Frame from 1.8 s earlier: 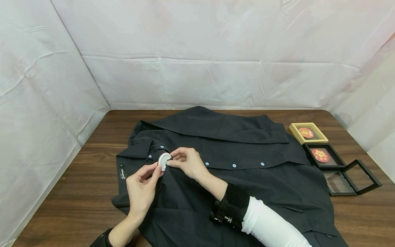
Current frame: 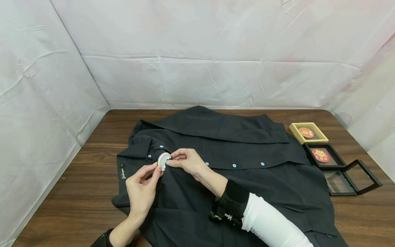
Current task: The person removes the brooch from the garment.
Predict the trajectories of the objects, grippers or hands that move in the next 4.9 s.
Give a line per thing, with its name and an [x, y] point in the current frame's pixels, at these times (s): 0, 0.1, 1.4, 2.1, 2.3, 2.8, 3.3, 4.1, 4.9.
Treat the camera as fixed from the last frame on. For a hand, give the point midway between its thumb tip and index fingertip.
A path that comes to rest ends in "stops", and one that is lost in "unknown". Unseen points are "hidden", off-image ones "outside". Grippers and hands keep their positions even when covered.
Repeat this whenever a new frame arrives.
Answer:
round red brooch with white back: [164, 161] [164, 161] [164, 161] [164, 161] [165, 161] [166, 161] [166, 162] [165, 165] [163, 172]
left hand: [159, 167] [159, 167] [159, 167] [159, 167] [160, 167] [161, 167] [162, 169] [161, 174] [157, 180]
right hand: [166, 162] [166, 162] [166, 162] [168, 162] [168, 162] [169, 164] [178, 163] [209, 182] [236, 202]

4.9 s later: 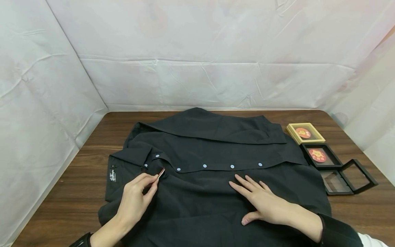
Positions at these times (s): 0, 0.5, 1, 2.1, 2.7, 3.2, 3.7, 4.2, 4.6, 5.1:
round red brooch with white back: [161, 174] [160, 177] [158, 182] [149, 191] [161, 185] [159, 182] [173, 174] [188, 166] [198, 159] [207, 151]
left hand: [155, 182] [155, 187] [153, 192] [145, 198] [155, 192] [155, 187] [167, 180] [181, 169] [190, 163] [198, 156]

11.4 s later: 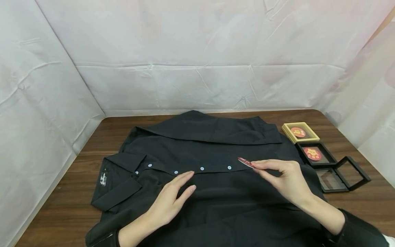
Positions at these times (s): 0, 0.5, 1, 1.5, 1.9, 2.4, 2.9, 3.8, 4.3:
round red brooch with white back: [246, 163] [273, 160] [302, 160] [320, 166] [323, 172] [326, 174] [326, 176] [326, 177] [331, 178]
left hand: [194, 181] [187, 202] [183, 210] [181, 214] unknown
right hand: [255, 170] [283, 168] [308, 167] [327, 175] [330, 181] [332, 183] [330, 187] [330, 184] [336, 169]

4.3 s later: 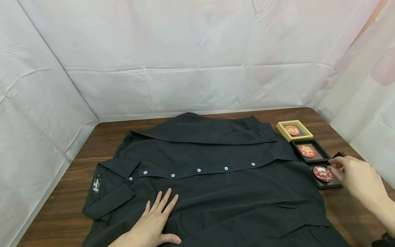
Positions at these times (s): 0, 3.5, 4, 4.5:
right hand: [330, 164] [338, 164] [332, 171] [324, 172]

